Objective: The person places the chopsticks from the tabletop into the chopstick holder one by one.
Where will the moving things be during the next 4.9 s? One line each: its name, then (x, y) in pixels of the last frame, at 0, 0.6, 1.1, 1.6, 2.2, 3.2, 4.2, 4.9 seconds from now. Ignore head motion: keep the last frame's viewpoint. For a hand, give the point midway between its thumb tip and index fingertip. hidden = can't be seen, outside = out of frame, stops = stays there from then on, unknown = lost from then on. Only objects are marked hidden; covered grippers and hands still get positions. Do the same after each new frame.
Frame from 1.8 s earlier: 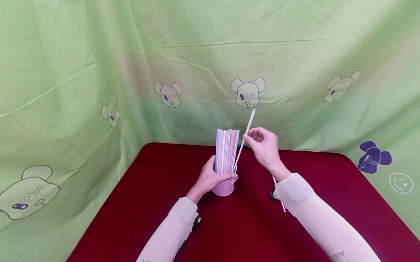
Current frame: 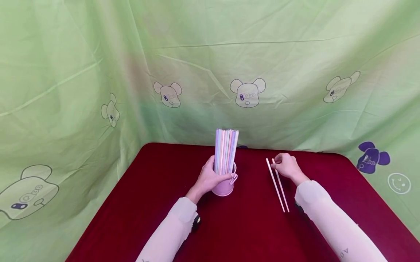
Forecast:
pink chopstick: (280, 185) (281, 185) (285, 186) (278, 169) (262, 149) (242, 145) hidden hidden
right hand: (278, 164) (285, 179) (288, 178) (282, 162) (267, 142) (249, 140) (244, 154) (269, 156)

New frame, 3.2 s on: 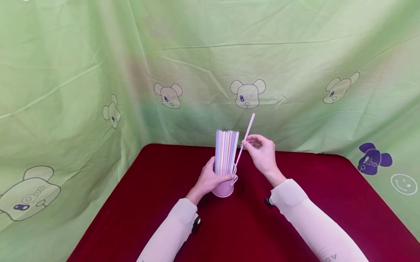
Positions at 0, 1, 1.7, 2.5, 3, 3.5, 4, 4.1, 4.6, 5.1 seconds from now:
pale yellow chopstick: (276, 187) (276, 187) (276, 187) (276, 187) (276, 187) (276, 188) (269, 172) (266, 165) (253, 136) (243, 141)
right hand: (249, 141) (244, 155) (269, 157) (277, 175) (278, 180) (279, 181) (272, 164) (270, 158) (259, 132) (250, 136)

